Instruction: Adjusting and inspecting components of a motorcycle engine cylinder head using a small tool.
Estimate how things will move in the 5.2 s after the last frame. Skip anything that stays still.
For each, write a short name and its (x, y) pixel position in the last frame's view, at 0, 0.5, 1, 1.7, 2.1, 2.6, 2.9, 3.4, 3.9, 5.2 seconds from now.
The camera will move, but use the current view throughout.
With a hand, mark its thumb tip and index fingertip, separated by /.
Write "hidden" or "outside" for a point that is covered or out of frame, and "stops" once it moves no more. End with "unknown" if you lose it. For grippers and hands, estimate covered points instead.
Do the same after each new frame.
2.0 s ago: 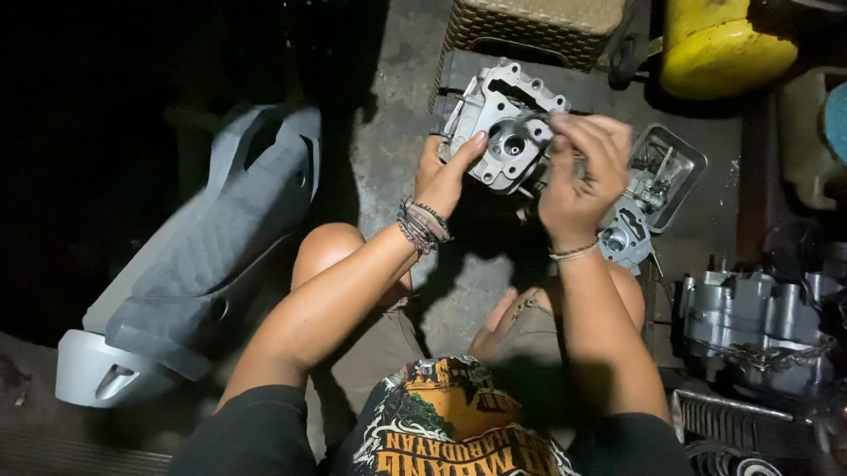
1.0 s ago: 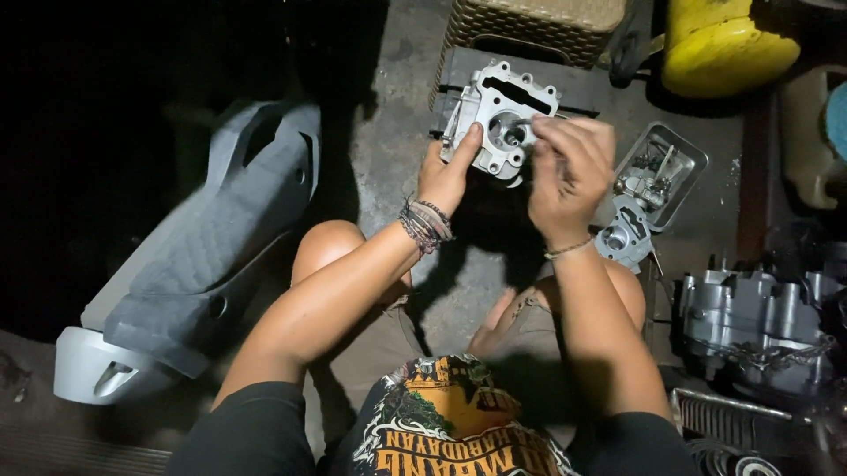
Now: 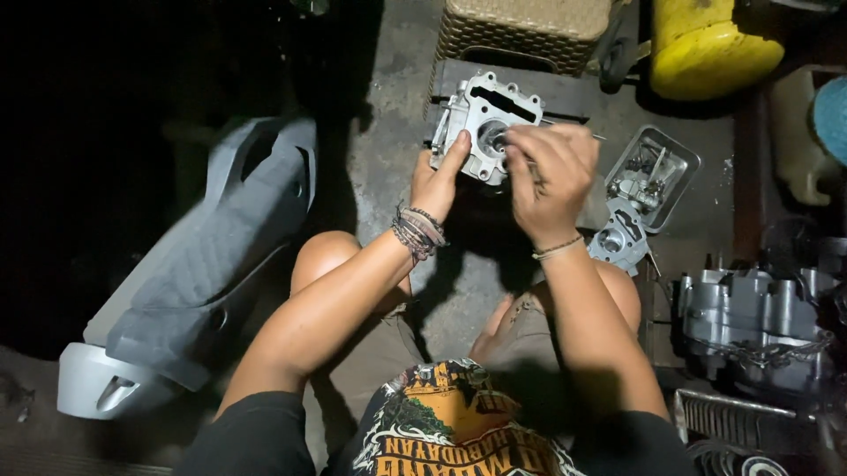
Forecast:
silver engine cylinder head: (486, 127) (485, 132) (491, 135) (478, 127) (477, 127) (479, 129) (477, 127) (500, 138) (505, 148) (496, 154)
small bent metal wrench: (508, 134) (506, 136) (522, 140) (522, 128) (510, 144) (511, 145) (514, 141) (614, 122) (581, 136) (533, 168)
left hand: (472, 133)/(454, 158) (472, 137)/(451, 157) (477, 137)/(454, 156) (473, 138)/(444, 156) (478, 138)/(443, 149) (477, 142)/(443, 152) (481, 148)/(436, 140) (479, 185)/(476, 142) (482, 186)/(484, 154) (469, 180)/(475, 172)
right hand: (507, 144)/(504, 134) (513, 138)/(504, 133) (544, 133)/(532, 133) (536, 135)/(527, 128) (521, 143)/(512, 141) (515, 146)/(509, 143) (520, 145)/(513, 143) (648, 118)/(633, 111) (597, 128)/(583, 125) (545, 172)/(538, 165)

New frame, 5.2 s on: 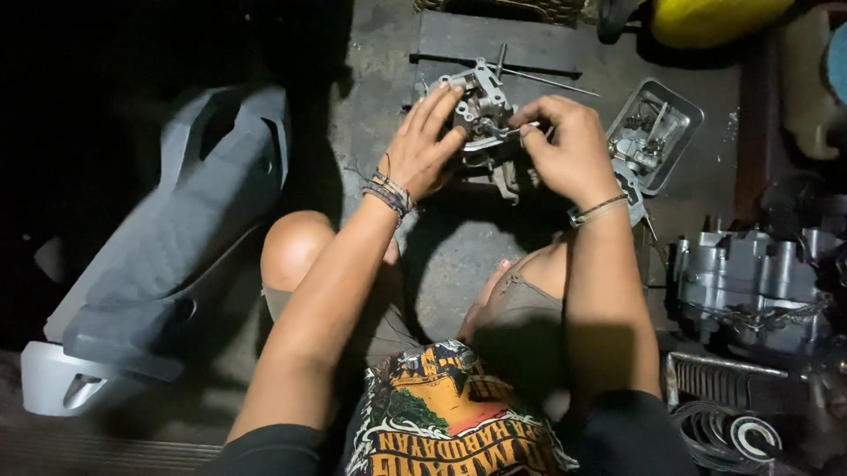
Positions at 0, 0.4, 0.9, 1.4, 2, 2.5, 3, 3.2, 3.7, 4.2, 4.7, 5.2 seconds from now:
small bent metal wrench: (516, 130) (508, 139) (513, 134) (509, 151) (508, 146) (510, 145) (512, 156) (500, 150) (500, 144) (501, 149) stops
left hand: (450, 145)/(456, 136) (461, 141)/(462, 141) (469, 165)/(454, 140) (469, 105)/(460, 88) (458, 134)/(452, 96) (461, 146)/(458, 95) (458, 149)/(454, 92) (463, 149)/(459, 83) (463, 152)/(461, 82) stops
right hand: (529, 133)/(522, 125) (516, 148)/(519, 140) (522, 143)/(528, 134) (517, 159)/(526, 165) (516, 146)/(529, 153) (513, 146)/(531, 151) (510, 166)/(524, 163) (506, 157)/(513, 174) (507, 153)/(509, 184) (502, 164)/(518, 174) (512, 159)/(524, 169) (498, 166)/(523, 159)

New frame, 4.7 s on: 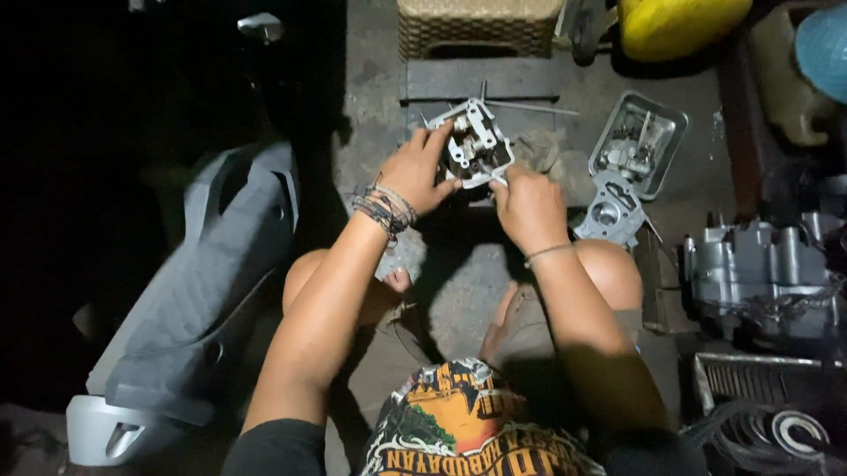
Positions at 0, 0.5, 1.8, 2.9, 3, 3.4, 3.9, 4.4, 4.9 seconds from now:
right hand: (498, 185)/(512, 192) (486, 192)/(509, 183) (490, 201)/(508, 190) (500, 179)/(511, 195) (502, 182)/(514, 189) (501, 181)/(515, 197) (509, 188)/(521, 187) (492, 177)/(503, 174) (495, 173)/(510, 173)

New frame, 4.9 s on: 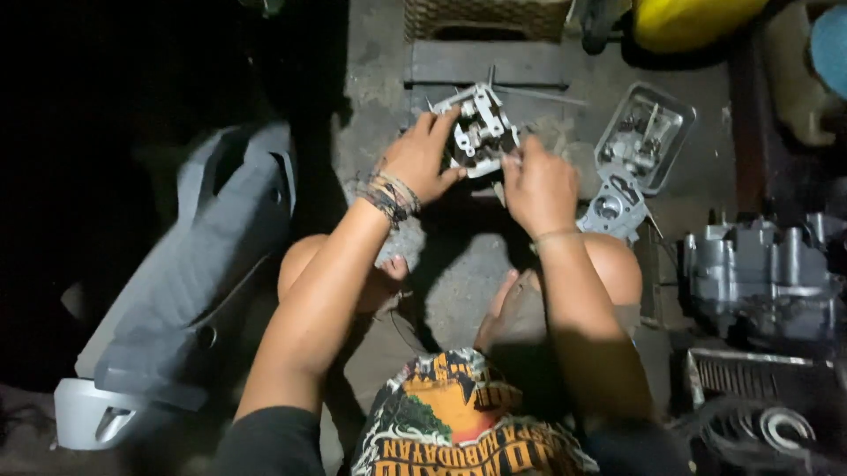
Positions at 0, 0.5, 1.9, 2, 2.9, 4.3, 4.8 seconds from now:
left hand: (462, 172)/(455, 108) (463, 172)/(458, 109) (460, 173)/(454, 106) (460, 173)/(455, 108) (443, 159)/(446, 110) (447, 161)/(446, 108) (448, 169)/(445, 110)

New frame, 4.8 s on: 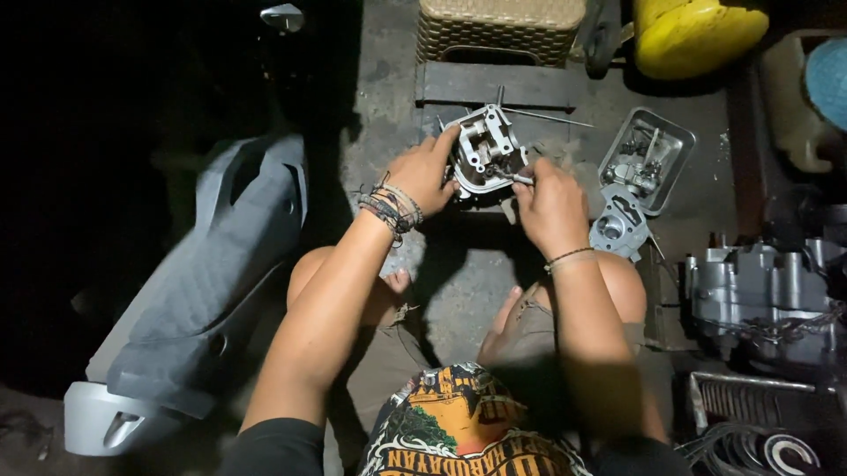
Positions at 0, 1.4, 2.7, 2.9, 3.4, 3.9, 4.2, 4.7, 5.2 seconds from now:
left hand: (455, 185)/(453, 129) (467, 172)/(463, 126) (464, 183)/(463, 128) stops

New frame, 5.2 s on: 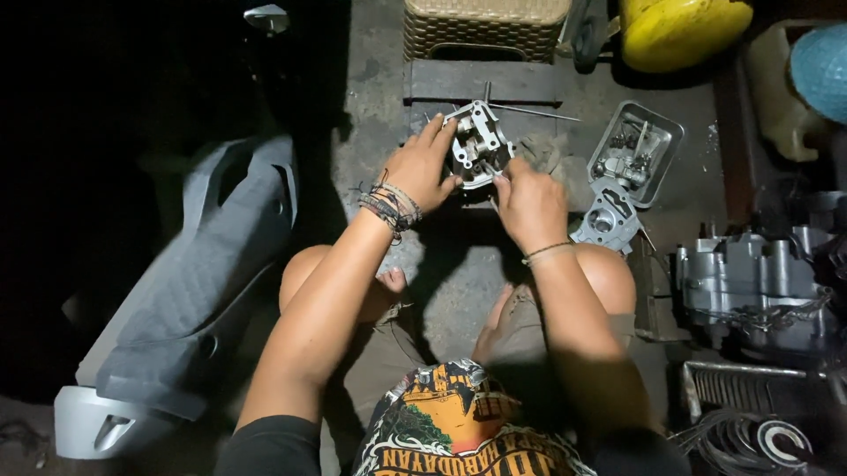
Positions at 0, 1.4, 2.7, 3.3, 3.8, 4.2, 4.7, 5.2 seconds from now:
small bent metal wrench: (495, 172) (500, 175) (509, 162) (520, 153) (525, 141) (511, 147) (510, 146) (504, 134)
left hand: (456, 179)/(452, 119) (455, 177)/(452, 118) (453, 180)/(438, 122) (454, 178)/(436, 122) (469, 179)/(430, 124) (462, 176)/(434, 118) stops
right hand: (500, 179)/(512, 181) (495, 180)/(512, 182) (511, 168)/(511, 165) (529, 160)/(521, 157) (532, 142)/(534, 143) (513, 148)/(519, 143) (509, 150)/(510, 150) (503, 138)/(503, 135)

